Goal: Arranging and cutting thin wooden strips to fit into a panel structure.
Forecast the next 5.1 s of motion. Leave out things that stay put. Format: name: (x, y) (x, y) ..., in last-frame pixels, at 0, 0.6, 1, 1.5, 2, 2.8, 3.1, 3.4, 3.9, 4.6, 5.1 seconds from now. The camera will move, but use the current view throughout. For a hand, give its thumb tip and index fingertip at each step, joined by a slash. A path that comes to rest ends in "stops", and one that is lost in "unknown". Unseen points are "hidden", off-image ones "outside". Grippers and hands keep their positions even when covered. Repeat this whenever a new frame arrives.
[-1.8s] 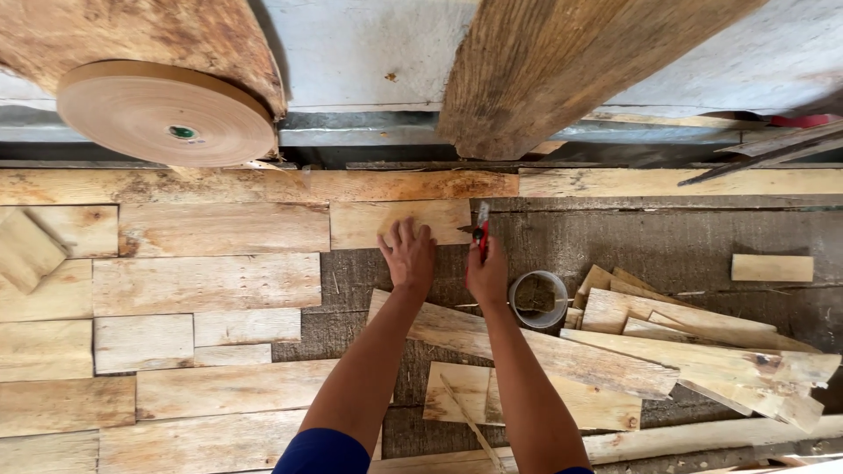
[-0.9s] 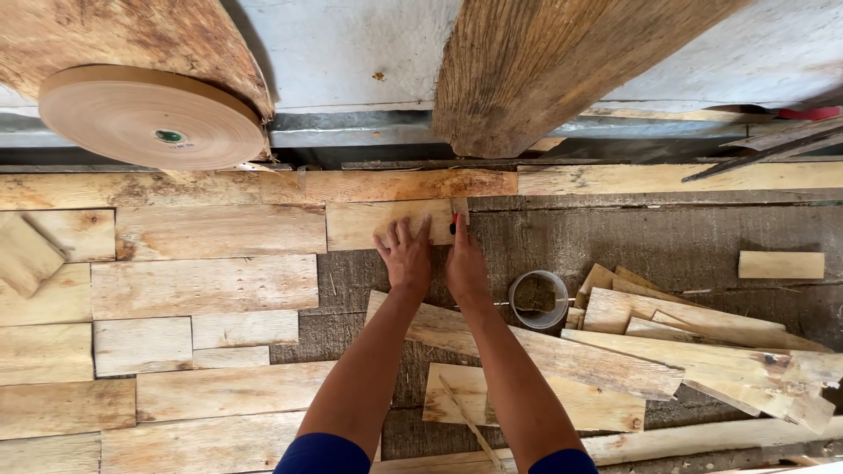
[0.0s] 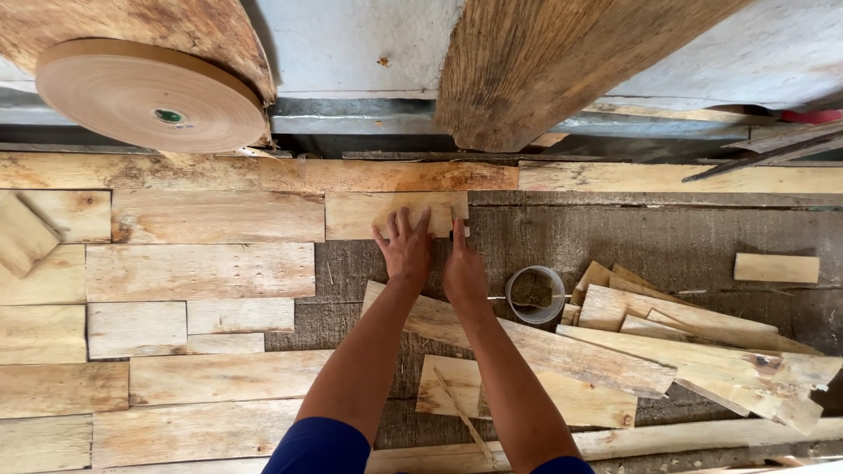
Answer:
red utility knife: (453, 233) (456, 270) (456, 225) (452, 220) (453, 228) (459, 262) (457, 229) (455, 224) stops
right hand: (454, 256)/(463, 217) (451, 290)/(468, 252) (453, 245)/(466, 208) (451, 236)/(462, 201) (452, 247)/(461, 208) (453, 285)/(466, 247) (453, 248)/(465, 212) (453, 240)/(464, 206) stops

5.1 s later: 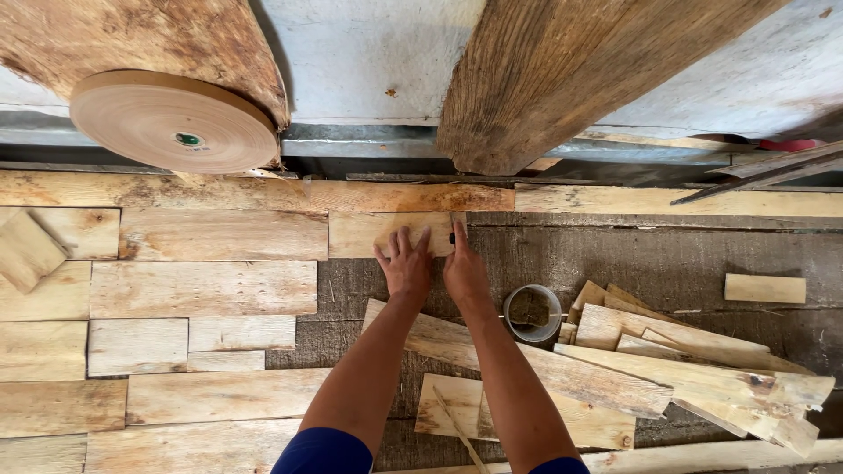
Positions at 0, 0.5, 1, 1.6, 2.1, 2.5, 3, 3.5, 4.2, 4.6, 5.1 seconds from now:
red utility knife: (453, 237) (453, 237) (452, 240) (454, 283) (455, 246) (454, 238) (452, 236) (472, 256) (515, 251) stops
right hand: (451, 251)/(462, 218) (450, 251)/(461, 218) (452, 256)/(461, 222) (453, 304)/(463, 265) (452, 263)/(464, 228) (452, 252)/(463, 220) (450, 250)/(461, 219) (464, 272)/(479, 243) (462, 241)/(468, 214) (459, 239)/(461, 219) (466, 227)/(475, 217)

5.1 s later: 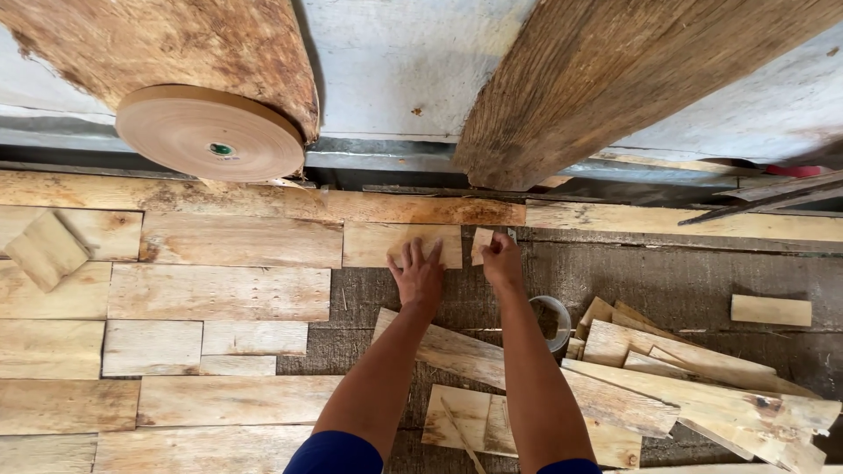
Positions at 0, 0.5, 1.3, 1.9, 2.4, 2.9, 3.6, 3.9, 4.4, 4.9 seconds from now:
small wood offcut: (482, 245) (452, 224) hidden hidden hidden hidden hidden hidden hidden hidden
long gray-streaked wood strip: (498, 365) (498, 365) (498, 365) (572, 408) (552, 395) (556, 391) (568, 430) stops
wide wood strip with dark knot: (462, 419) (462, 419) (462, 419) (462, 419) (462, 419) (462, 419) (484, 419) (479, 421) (485, 436) (497, 435)
wide yellowish wood strip: (605, 444) (605, 444) (605, 444) (605, 444) (605, 444) (605, 444) (605, 444) (597, 454) (592, 458) (484, 456)
left hand: (439, 266)/(438, 237) (438, 266)/(437, 237) (441, 275)/(449, 246) (422, 348)/(422, 324) (435, 390)/(436, 374) (447, 411)/(446, 396) (447, 392)/(447, 401) (427, 405)/(417, 380) (445, 416)/(425, 393) (418, 411)/(426, 409)
right hand: (482, 244)/(491, 235) (453, 221)/(453, 216) (484, 257)/(481, 245) (480, 378)/(490, 340) (492, 391)/(495, 371) (494, 414)/(497, 384) (504, 398)/(499, 383) (505, 467)/(514, 398) (506, 469)/(509, 404) (491, 384)/(493, 357)

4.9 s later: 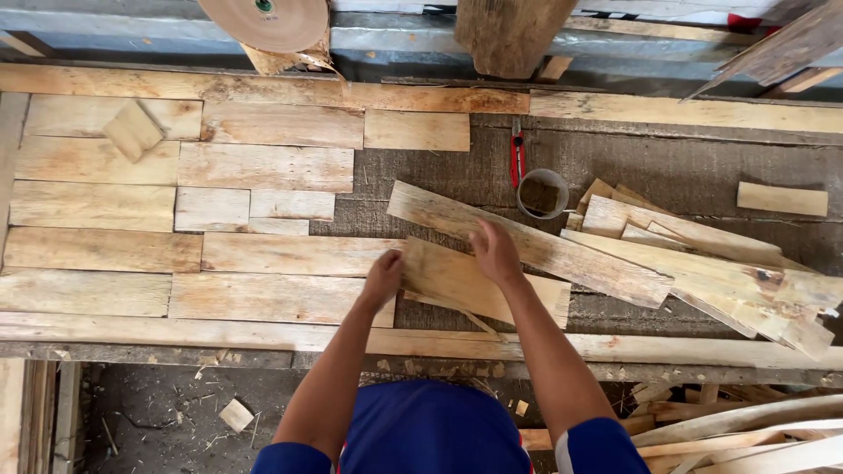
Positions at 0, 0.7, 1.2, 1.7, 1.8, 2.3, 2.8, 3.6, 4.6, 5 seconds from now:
wide wood strip with dark knot: (472, 283) (449, 252) (431, 196) (413, 219) (408, 224) (403, 225) (408, 223) (409, 220) (447, 224) (447, 224)
left hand: (403, 260)/(411, 263) (370, 239)/(379, 240) (328, 201)/(350, 194) (347, 209)/(348, 199) (347, 210)/(348, 200) (345, 211)/(347, 201) (348, 203)/(351, 198) (350, 204)/(354, 197) (380, 207)/(374, 200) (356, 175)/(360, 157)
right hand: (467, 235)/(473, 219) (459, 218)/(464, 219) (440, 212)/(441, 207) (398, 180)/(401, 175) (384, 170)/(387, 166) (377, 178)/(382, 178) (381, 159)/(386, 161) (385, 160)/(389, 161) (513, 171)/(534, 143) (494, 168)/(520, 150)

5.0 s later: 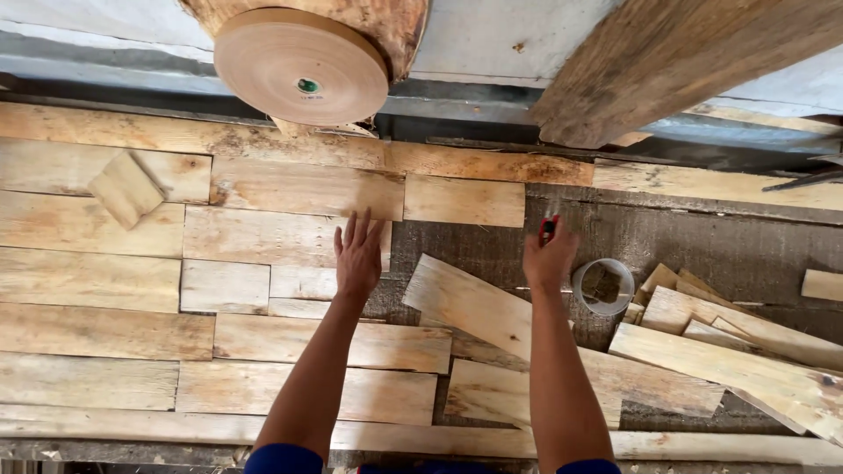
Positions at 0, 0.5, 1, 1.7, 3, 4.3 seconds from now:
red utility knife: (548, 232) (434, 256) (393, 249) stops
right hand: (532, 237)/(562, 219) (425, 264)/(440, 236) (392, 272)/(407, 233) (387, 268)/(403, 232) (384, 265)/(403, 226) (388, 272)/(405, 232)

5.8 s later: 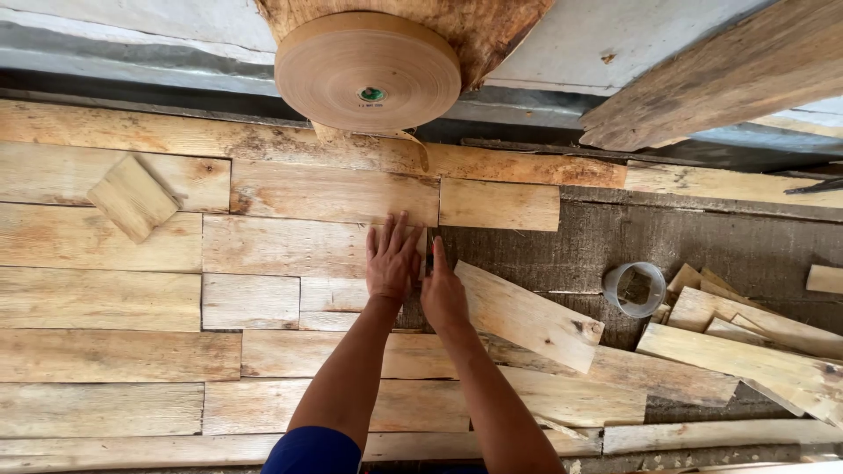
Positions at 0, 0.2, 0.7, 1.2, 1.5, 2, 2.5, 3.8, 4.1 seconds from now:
red utility knife: (432, 258) (446, 254) (467, 225) (468, 222) (465, 221) (462, 224) stops
right hand: (427, 277)/(443, 236) (445, 273)/(453, 234) (476, 229)/(467, 218) (477, 230)/(465, 214) (475, 226)/(460, 215) (476, 229)/(459, 216) (477, 231)/(459, 215) (485, 227)/(458, 210) (488, 229)/(460, 210)

